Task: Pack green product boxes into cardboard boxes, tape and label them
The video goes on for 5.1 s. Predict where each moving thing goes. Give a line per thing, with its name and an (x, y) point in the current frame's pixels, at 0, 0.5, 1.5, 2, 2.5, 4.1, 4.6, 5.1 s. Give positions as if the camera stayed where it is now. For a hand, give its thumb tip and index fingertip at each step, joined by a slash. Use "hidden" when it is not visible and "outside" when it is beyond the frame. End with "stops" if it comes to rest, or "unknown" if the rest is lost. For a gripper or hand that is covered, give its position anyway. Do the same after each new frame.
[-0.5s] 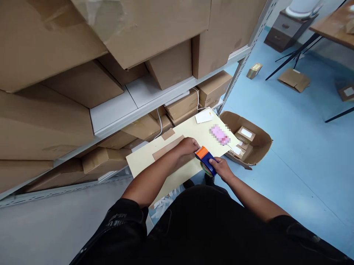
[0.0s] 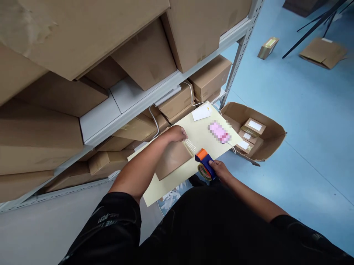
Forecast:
small cardboard box: (173, 157) (173, 157) (170, 158) (171, 162) (171, 156) (171, 149) (173, 156) (174, 153)
orange and blue tape dispenser: (205, 164) (206, 177) (205, 179) (205, 179) hidden (200, 171) (203, 158) (196, 141)
right hand: (209, 161)/(209, 168) (209, 170)/(206, 176) (208, 172)/(205, 178) (206, 172)/(203, 178) unknown

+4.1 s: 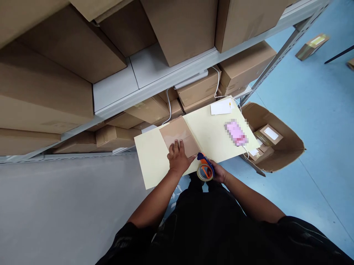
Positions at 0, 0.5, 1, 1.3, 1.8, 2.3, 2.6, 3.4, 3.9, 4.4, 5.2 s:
small cardboard box: (180, 139) (180, 146) (182, 144) (181, 142) (180, 142) (181, 144) (182, 146) (179, 143) (178, 145) (176, 146) (174, 149)
orange and blue tape dispenser: (205, 168) (211, 156) (207, 137) (207, 134) (218, 153) (208, 150) (204, 137) (204, 143) (211, 173) (204, 155) (199, 142)
left hand: (195, 155)/(181, 141) (182, 167)/(187, 154) (191, 158)/(189, 144) (189, 155)/(187, 139) (189, 154)/(187, 139) (194, 151)/(183, 139) (191, 165)/(185, 146) (190, 161)/(183, 143) unknown
right hand: (208, 159)/(204, 165) (211, 149)/(211, 152) (208, 135)/(207, 131) (207, 132)/(206, 129) (219, 152)/(218, 148) (210, 150)/(210, 145) (205, 136)/(205, 133) (205, 141)/(204, 137) (213, 170)/(211, 164) (207, 153)/(206, 148) (200, 140)/(199, 137)

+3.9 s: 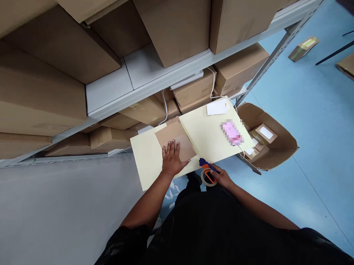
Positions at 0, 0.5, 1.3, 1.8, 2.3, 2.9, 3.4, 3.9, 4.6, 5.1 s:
orange and blue tape dispenser: (208, 172) (201, 155) (196, 142) (208, 165) (202, 147) (192, 136) (203, 150) (214, 175) (190, 183) (213, 151)
right hand: (210, 170)/(208, 164) (204, 153)/(203, 148) (197, 141)/(196, 137) (210, 162)/(207, 157) (204, 146)/(203, 143) (192, 134)/(191, 133) (204, 147)/(202, 144) (215, 172)/(212, 167) (190, 186)/(184, 178) (221, 156)/(217, 145)

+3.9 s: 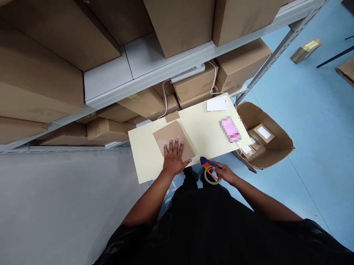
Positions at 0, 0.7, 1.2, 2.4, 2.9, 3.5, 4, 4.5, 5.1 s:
orange and blue tape dispenser: (210, 170) (186, 177) (211, 146) (208, 135) stops
right hand: (212, 168)/(208, 162) (186, 180)/(180, 172) (218, 152)/(215, 141) (194, 149)/(193, 147) (192, 129)/(190, 133) (193, 132)/(192, 137) (195, 132)/(195, 137) (196, 124)/(198, 129) (210, 114)/(210, 117)

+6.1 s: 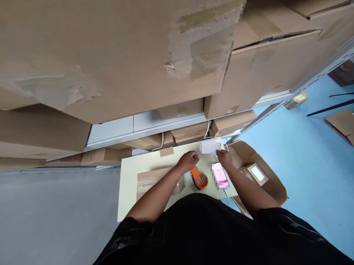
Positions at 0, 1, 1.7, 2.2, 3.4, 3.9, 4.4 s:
white label with yellow corner: (210, 147) (196, 152) (194, 155) (182, 155) (136, 196) (144, 195) (143, 196)
left hand: (198, 158)/(199, 158) (192, 150)/(191, 154) (190, 157)/(189, 157) (179, 159)/(179, 161) (111, 202)/(118, 201) (111, 210)/(121, 206) (110, 215)/(121, 211)
right hand: (217, 151)/(216, 155) (207, 156)/(202, 146) (206, 157)/(201, 146) (202, 161)/(201, 146) (140, 198)/(147, 202) (149, 195)/(158, 189) (149, 195)/(159, 192)

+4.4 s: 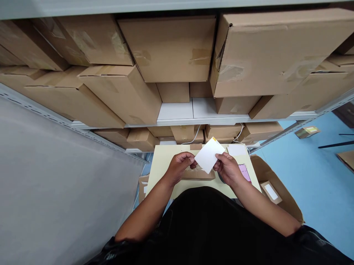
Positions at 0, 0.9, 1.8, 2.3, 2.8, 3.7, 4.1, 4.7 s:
white label with yellow corner: (210, 155) (199, 159) (193, 165) (182, 166) (173, 168) (185, 164) (193, 163) (194, 163)
white label backing paper: hidden hidden (184, 175) (137, 200) (123, 189) hidden hidden hidden
left hand: (194, 158)/(194, 161) (198, 158)/(197, 163) (179, 176)/(178, 178) (135, 201)/(134, 205) (122, 191)/(121, 195) (186, 173)/(184, 174) (184, 171)/(183, 175) (183, 166)/(179, 172)
right hand: (215, 154)/(218, 157) (199, 162)/(196, 161) (203, 156)/(203, 158) (186, 162)/(187, 163) (181, 166)/(182, 168) (187, 162)/(189, 165) (199, 166)/(200, 169) (204, 167)/(207, 172)

